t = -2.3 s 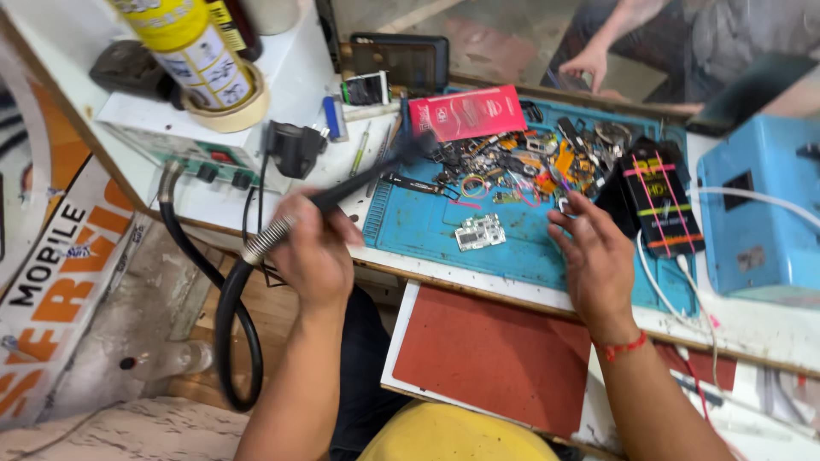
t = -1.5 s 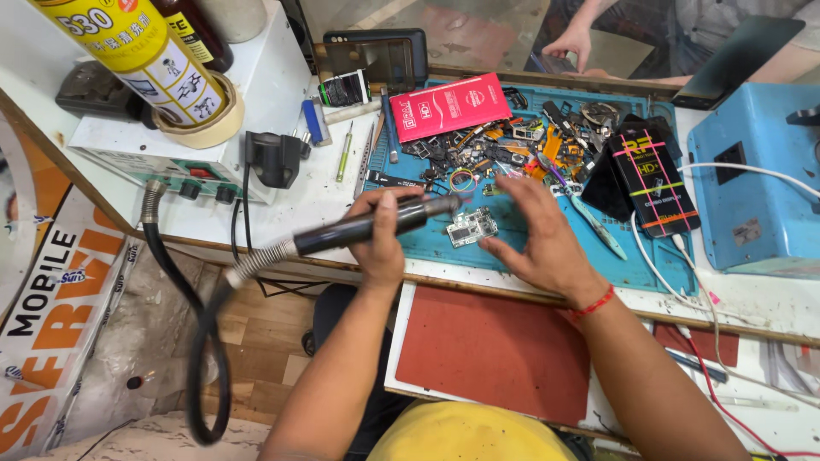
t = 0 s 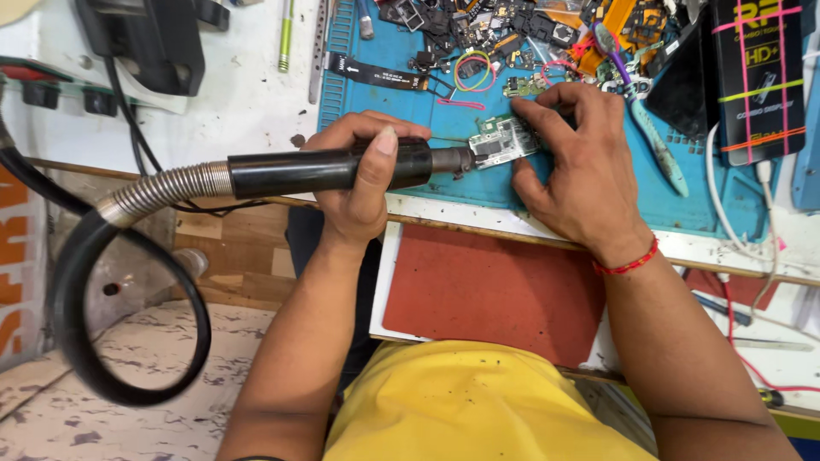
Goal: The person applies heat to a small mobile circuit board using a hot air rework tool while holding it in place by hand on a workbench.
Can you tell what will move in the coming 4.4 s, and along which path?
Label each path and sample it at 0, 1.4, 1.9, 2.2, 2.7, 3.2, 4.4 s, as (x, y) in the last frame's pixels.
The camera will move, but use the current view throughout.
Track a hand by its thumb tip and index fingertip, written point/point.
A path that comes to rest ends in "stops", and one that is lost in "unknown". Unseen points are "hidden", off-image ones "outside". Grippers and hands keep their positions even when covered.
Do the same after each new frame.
black hot air rework gun: (343, 168) (356, 142) (344, 159) (329, 59) (315, 110) (357, 144) (338, 153)
left hand: (383, 135)/(397, 136) (400, 111)/(409, 120) (387, 125)/(399, 131) (375, 9)/(391, 15) (369, 75)/(381, 84) (401, 112)/(414, 120) (391, 120)/(408, 124)
right hand: (524, 166)/(518, 107) outside/(576, 412) (638, 339)/(585, 304) (614, 282)/(571, 258) (627, 357)/(589, 333) (518, 163)/(522, 101) (520, 159)/(505, 102)

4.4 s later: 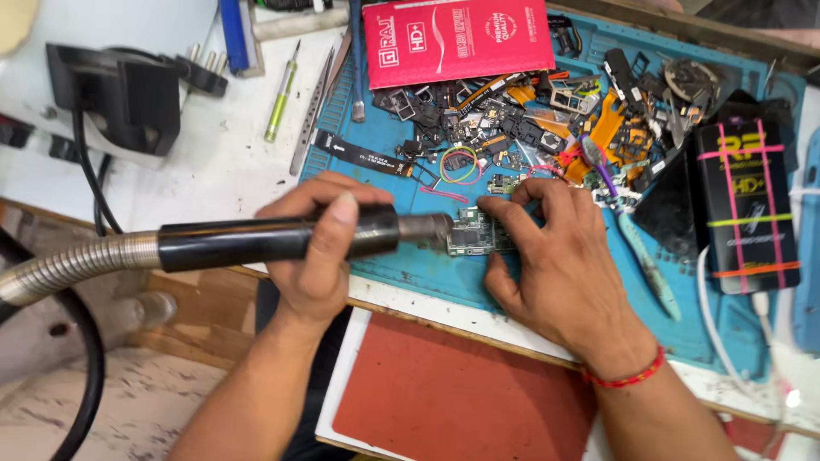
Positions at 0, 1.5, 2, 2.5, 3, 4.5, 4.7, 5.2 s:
black hot air rework gun: (297, 238) (324, 245) (310, 248) (311, 247) (335, 250) (321, 264) (310, 259) (309, 252)
left hand: (358, 212)/(380, 213) (373, 216)/(391, 220) (368, 219)/(385, 216) (379, 223)/(390, 217) (389, 219)/(397, 213) (382, 230)/(388, 220) (366, 222)/(381, 221) (374, 220)/(385, 217)

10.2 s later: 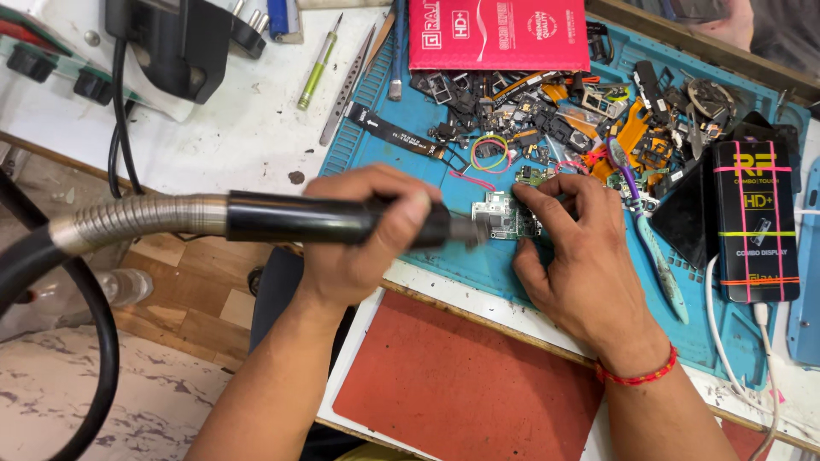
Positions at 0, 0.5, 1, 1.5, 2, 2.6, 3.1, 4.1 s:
black hot air rework gun: (350, 223) (345, 221) (337, 209) (351, 229) (352, 221) stops
left hand: (420, 200)/(421, 195) (415, 188)/(419, 183) (412, 184)/(417, 184) (413, 197)/(418, 191) (420, 189)/(421, 182) (414, 181)/(416, 170) (419, 189)/(423, 181) (426, 192)/(427, 187)

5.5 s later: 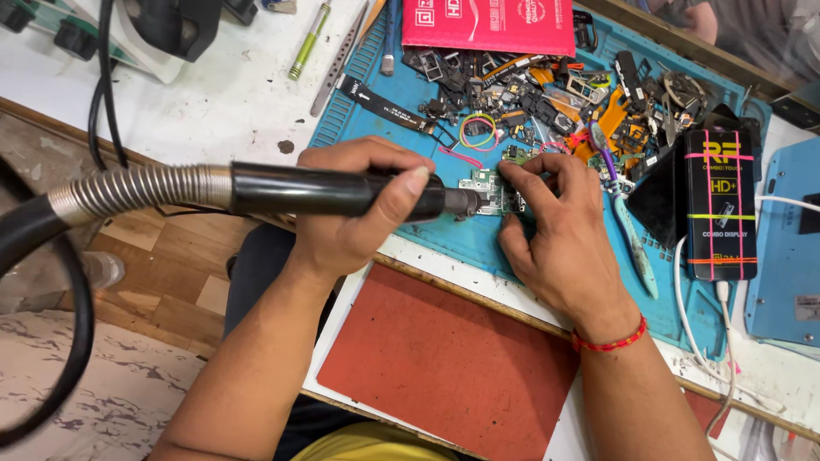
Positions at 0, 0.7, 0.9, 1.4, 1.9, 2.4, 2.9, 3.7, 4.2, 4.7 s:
black hot air rework gun: (348, 193) (340, 197) (346, 188) (340, 182) (329, 172) (338, 173) (351, 196) (348, 187) (349, 199) (343, 185)
left hand: (416, 167)/(416, 162) (405, 160)/(405, 154) (415, 152)/(411, 141) (414, 153)/(411, 145) (408, 150)/(408, 143) (420, 167)/(420, 161) (421, 166)/(417, 159) (424, 177)/(423, 165) (422, 177)/(418, 167) (423, 168)/(422, 160)

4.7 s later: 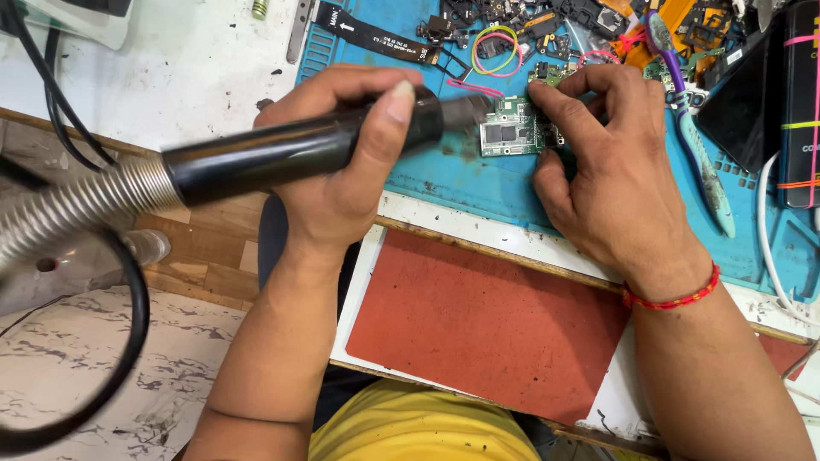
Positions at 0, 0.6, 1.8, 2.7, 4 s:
black hot air rework gun: (320, 143) (337, 159) (336, 159) (337, 163) (319, 154)
left hand: (412, 109)/(415, 98) (420, 117)/(417, 101) (428, 136)/(425, 119) (418, 121)/(417, 112) (410, 118)/(406, 110)

